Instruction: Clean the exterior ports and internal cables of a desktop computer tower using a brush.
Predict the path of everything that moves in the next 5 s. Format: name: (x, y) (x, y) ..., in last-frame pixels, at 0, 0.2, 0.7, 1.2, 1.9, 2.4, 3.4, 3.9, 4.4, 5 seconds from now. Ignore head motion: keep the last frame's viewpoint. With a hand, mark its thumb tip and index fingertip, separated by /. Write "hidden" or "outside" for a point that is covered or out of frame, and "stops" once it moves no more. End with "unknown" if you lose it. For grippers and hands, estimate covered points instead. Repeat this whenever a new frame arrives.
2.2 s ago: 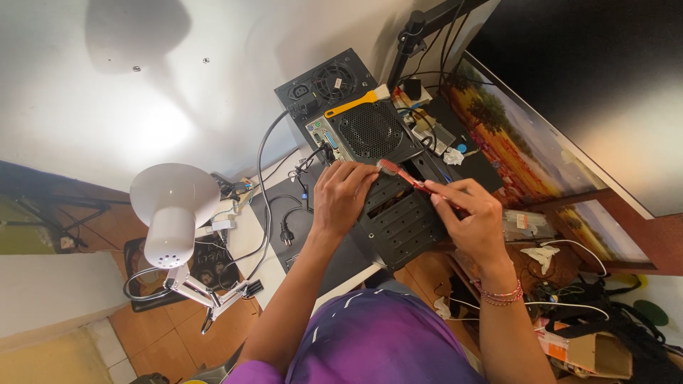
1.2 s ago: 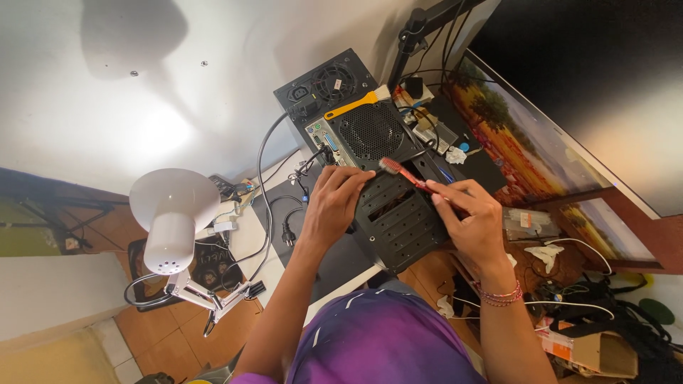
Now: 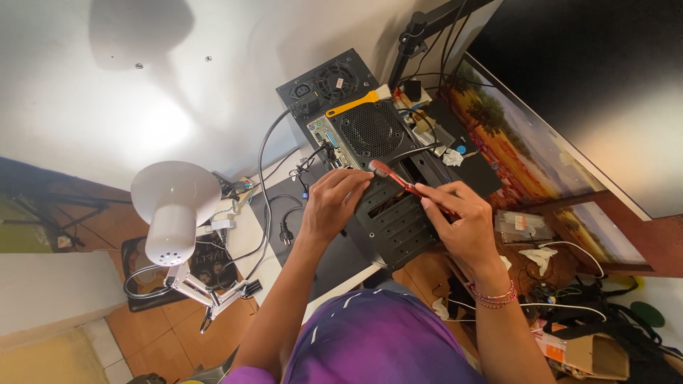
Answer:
red toothbrush: (407, 186) (411, 182) (409, 181) (411, 182) (421, 170) (419, 173) (407, 183) (395, 190) (416, 183) (425, 177)
black HDMI cable: (399, 157) (401, 155) (399, 158) (401, 160) (378, 162) (384, 164) (396, 156) (390, 151) (381, 135) (361, 133)
left hand: (367, 183)/(369, 175) (375, 177)/(373, 168) (371, 181)/(363, 177) (364, 190)/(357, 182) (346, 214)/(340, 196) (362, 193)/(363, 174) (363, 191)/(360, 175) (363, 189)/(353, 164) (361, 182)/(363, 172) (384, 189)/(382, 165)
right hand: (427, 197)/(423, 181) (427, 196)/(425, 179) (426, 195)/(423, 179) (428, 196)/(425, 179) (438, 188)/(436, 171) (437, 190)/(433, 174) (424, 198)/(418, 181) (418, 202)/(411, 186) (435, 200)/(429, 185) (433, 205)/(421, 191)

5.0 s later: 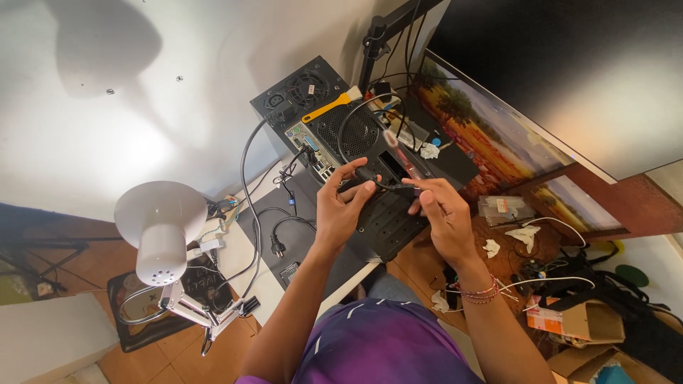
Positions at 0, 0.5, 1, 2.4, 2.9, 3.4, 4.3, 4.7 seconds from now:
red toothbrush: (409, 167) (398, 129) (401, 99) (403, 123) (402, 127) (401, 131) (405, 136) (408, 141)
black HDMI cable: (341, 133) (344, 127) (338, 110) (339, 130) (342, 135) (344, 131) (338, 137) (337, 140)
left hand: (371, 184)/(366, 162) (393, 182)/(377, 163) (376, 138)/(377, 141) (388, 148)/(383, 153) (381, 152)/(378, 153) (388, 148)/(384, 146) (387, 157)/(378, 154) (388, 163)/(379, 158)
right hand: (420, 193)/(407, 181) (410, 155)/(403, 151) (426, 117)/(415, 94) (423, 120)/(415, 107) (424, 122)/(416, 111) (424, 127)/(417, 116) (423, 129)/(417, 117) (425, 133)/(418, 122)

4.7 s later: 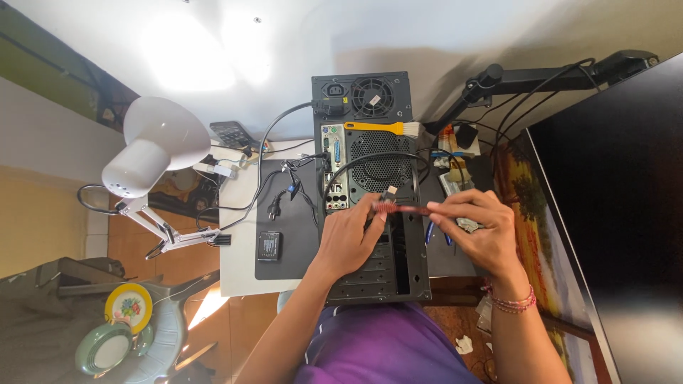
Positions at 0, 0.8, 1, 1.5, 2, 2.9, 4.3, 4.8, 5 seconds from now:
red toothbrush: (414, 209) (423, 202) (418, 212) (415, 211) (419, 208) (428, 197) (420, 208) (420, 208) (432, 199)
right hand: (435, 214)/(436, 200) (445, 212)/(446, 198) (440, 217)/(442, 203) (437, 219)/(438, 206) (436, 216)/(437, 203) (438, 207)/(440, 195) (437, 209)/(440, 195) (438, 209)/(439, 194) (447, 204)/(448, 190)

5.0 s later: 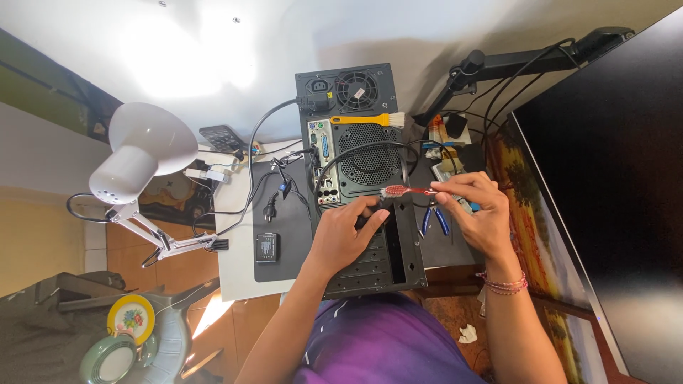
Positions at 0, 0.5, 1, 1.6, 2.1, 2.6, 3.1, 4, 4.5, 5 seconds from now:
red toothbrush: (423, 191) (424, 191) (420, 189) (413, 204) (411, 201) (419, 196) (431, 194) (424, 201) (405, 204) (397, 214)
left hand: (385, 215)/(376, 202) (383, 213)/(376, 203) (381, 211)/(374, 202) (384, 216)/(376, 207) (383, 215)/(375, 206) (385, 214)/(380, 204) (385, 211)/(377, 202) (378, 221)/(379, 201) (373, 214)/(374, 186) (367, 222)/(374, 185)
right hand: (437, 195)/(437, 181) (438, 197)/(440, 183) (431, 197)/(434, 185) (433, 203)/(435, 191) (425, 205)/(428, 191) (429, 202)/(433, 189) (438, 200)/(440, 187) (436, 208)/(439, 194) (422, 208)/(423, 194) (415, 219)/(418, 205)

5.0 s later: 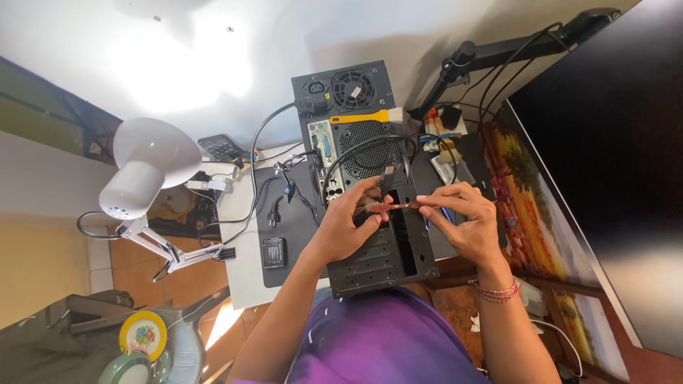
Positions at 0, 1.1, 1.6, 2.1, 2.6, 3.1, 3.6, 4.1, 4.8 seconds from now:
red toothbrush: (406, 206) (456, 169) (440, 158) (437, 154) (444, 153) (417, 175) (411, 185) (416, 176) (409, 175)
black HDMI cable: (351, 150) (350, 148) (354, 137) (352, 145) (350, 148) stops
left hand: (378, 217)/(381, 180) (376, 198)/(390, 197) (346, 168)/(363, 178) (358, 178)/(376, 186) (363, 184)/(381, 192) (363, 178)/(380, 181) (363, 179)/(365, 193) stops
right hand: (424, 209)/(425, 195) (471, 192)/(480, 171) (468, 177)/(464, 171) (465, 167)/(454, 162) (456, 169)/(448, 158) (427, 183)/(427, 170) (422, 188)/(422, 173) (426, 181)/(424, 170) (420, 180)/(419, 168)

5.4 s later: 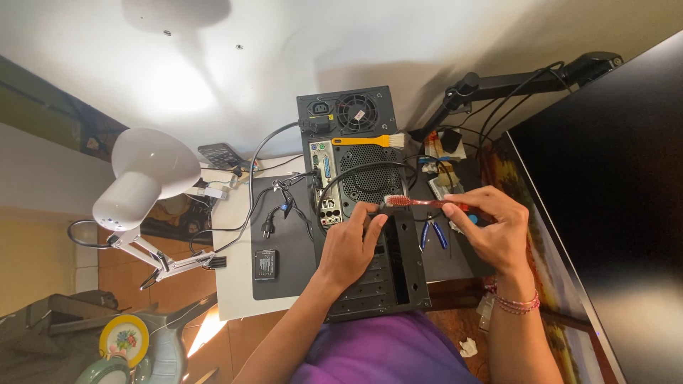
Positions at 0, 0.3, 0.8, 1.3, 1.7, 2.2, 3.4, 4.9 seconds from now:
red toothbrush: (429, 203) (418, 204) (420, 207) (419, 207) (420, 206) (412, 201) (416, 206) (408, 208)
left hand: (382, 218)/(375, 212) (381, 219)/(371, 216) (385, 223)/(370, 216) (384, 222)/(370, 214) (383, 219)/(371, 206) (378, 215)/(372, 208) (382, 223)/(377, 212) (383, 226)/(384, 223)
right hand: (443, 208)/(448, 197) (434, 207)/(436, 197) (436, 212)/(441, 200) (434, 213)/(437, 201) (440, 207)/(441, 196) (424, 205)/(424, 196) (432, 208)/(434, 207) (418, 212)/(416, 211)

